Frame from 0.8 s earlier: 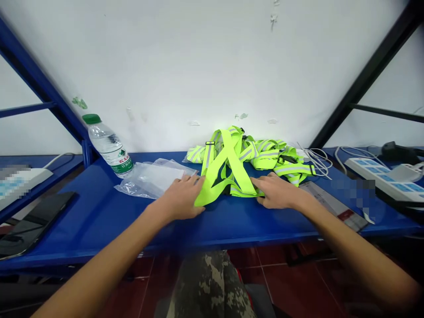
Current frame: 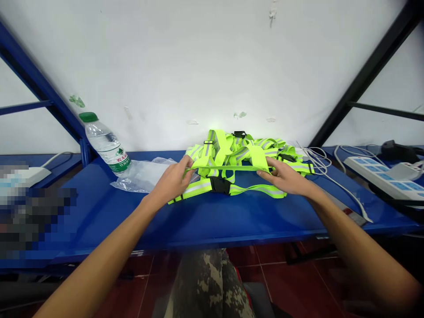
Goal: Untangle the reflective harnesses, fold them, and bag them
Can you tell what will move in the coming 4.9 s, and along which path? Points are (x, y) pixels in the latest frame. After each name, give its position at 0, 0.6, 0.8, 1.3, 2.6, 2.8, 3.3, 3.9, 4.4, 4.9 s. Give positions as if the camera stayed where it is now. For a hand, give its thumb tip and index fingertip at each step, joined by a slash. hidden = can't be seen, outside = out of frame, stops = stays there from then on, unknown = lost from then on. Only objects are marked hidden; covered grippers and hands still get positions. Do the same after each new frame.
neon yellow reflective harness: (224, 172) (224, 174) (224, 174) (217, 174) (218, 176) (217, 175) (212, 178) stops
left hand: (193, 171)/(193, 171) (216, 187)/(216, 180) (221, 192)/(223, 183) (220, 195)/(217, 179) (216, 186)/(210, 166) (206, 170)/(205, 160) (190, 160)/(183, 148) (192, 172)/(198, 162) (192, 163)/(198, 159) (207, 172)/(202, 159)
right hand: (258, 172)/(260, 172) (254, 176)/(255, 174) (257, 176)/(252, 168) (225, 198)/(228, 197) (256, 197)/(248, 191) (251, 184)/(248, 181) (241, 184)/(231, 171) (238, 185)/(225, 182) (238, 185)/(221, 177) (224, 161)/(227, 158)

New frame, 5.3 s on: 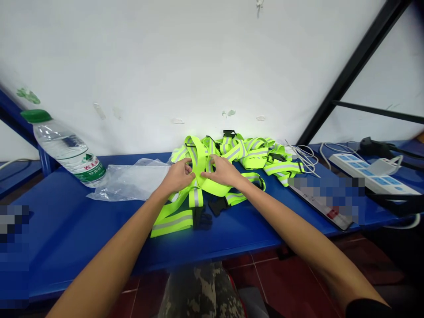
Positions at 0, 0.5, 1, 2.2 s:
neon yellow reflective harness: (201, 185) (202, 184) (202, 185) (207, 171)
left hand: (194, 175)/(193, 160) (198, 172)/(203, 158) (207, 168)/(197, 151) (151, 104)/(151, 95)
right hand: (200, 175)/(208, 159) (205, 163)/(215, 153) (214, 153)/(217, 152) (271, 127)/(271, 131)

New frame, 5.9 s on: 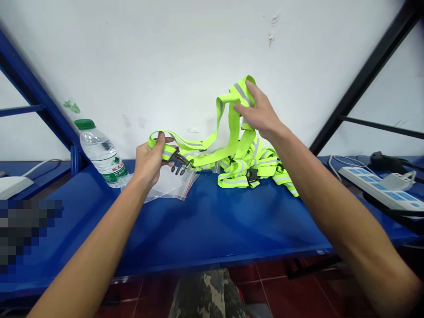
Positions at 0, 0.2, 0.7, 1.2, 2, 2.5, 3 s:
neon yellow reflective harness: (222, 148) (215, 152) (220, 170) (226, 179) (222, 174) (225, 177) (224, 183)
left hand: (166, 132)/(173, 141) (166, 137)/(177, 144) (182, 145)/(195, 155) (215, 205)/(217, 198) (193, 174)/(199, 157) (210, 168)/(209, 159) (213, 170)/(203, 157)
right hand: (234, 106)/(239, 81) (221, 124)/(222, 97) (251, 182)/(268, 184) (257, 174)/(260, 170) (240, 150)/(239, 153) (236, 158)/(236, 162) (231, 183)/(227, 170)

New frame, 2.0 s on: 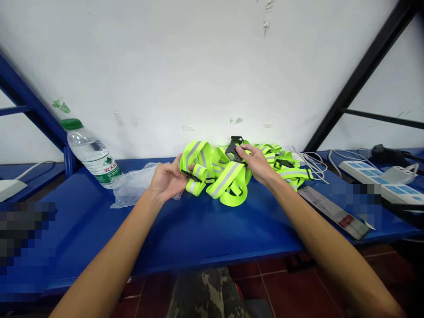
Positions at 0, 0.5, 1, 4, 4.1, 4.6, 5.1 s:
neon yellow reflective harness: (217, 172) (221, 175) (220, 182) (213, 187) (212, 187) (231, 180) (229, 185)
left hand: (186, 174)/(193, 155) (204, 167)/(204, 157) (207, 169)/(199, 156) (205, 140)/(212, 140) (209, 147)/(215, 146) (207, 202)/(209, 180) unknown
right hand: (235, 147)/(235, 151) (231, 156)/(233, 160) (226, 181)/(223, 168) (216, 170)/(218, 137) (203, 167)/(210, 151) (290, 95)/(299, 100) (292, 136)/(297, 126)

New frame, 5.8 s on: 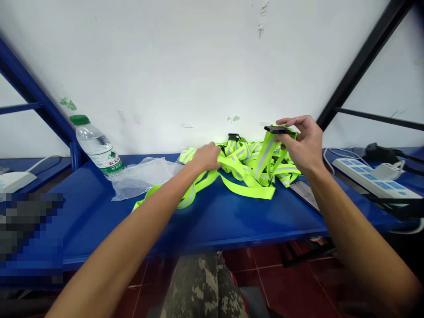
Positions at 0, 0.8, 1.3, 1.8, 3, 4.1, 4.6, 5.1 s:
neon yellow reflective harness: (229, 172) (204, 161) (214, 152) (232, 148) (223, 139) (220, 143) (196, 164) (194, 156)
left hand: (216, 162)/(217, 157) (198, 115)/(189, 109) (177, 113)/(174, 115) (221, 131)/(216, 112) unknown
right hand: (278, 135)/(287, 126) (213, 129)/(215, 125) (234, 119)/(243, 109) (244, 68)/(245, 83) (245, 96)/(252, 114) (239, 119)/(242, 121) (202, 150)/(196, 154) (217, 133)/(222, 131)

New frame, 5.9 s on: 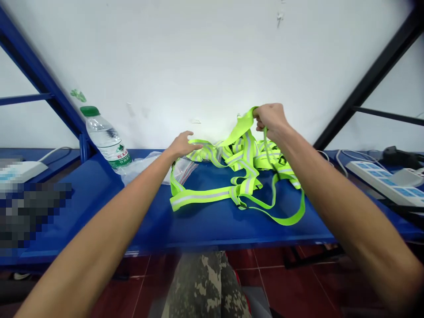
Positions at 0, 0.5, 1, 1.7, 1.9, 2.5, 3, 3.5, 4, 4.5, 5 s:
neon yellow reflective harness: (240, 172) (232, 179) (240, 176) (235, 172) (236, 175) (237, 176) (235, 174) (226, 155) (228, 161) (226, 165) (226, 164)
left hand: (205, 148)/(196, 136) (186, 208)/(205, 183) (209, 158)/(210, 149) (208, 149)/(202, 142) (213, 151)/(204, 142) (222, 162)/(214, 143) (217, 155)/(207, 141) (206, 143)/(199, 136) (214, 145)/(211, 144) stops
right hand: (253, 113)/(259, 111) (256, 175)/(251, 171) (258, 182)/(246, 166) (245, 156)/(247, 154) (242, 157)/(245, 156) (238, 160)/(234, 157) (244, 152)/(245, 147) (248, 142)/(247, 136) (237, 151)/(234, 152) (237, 160)/(238, 163) (235, 159)/(236, 160)

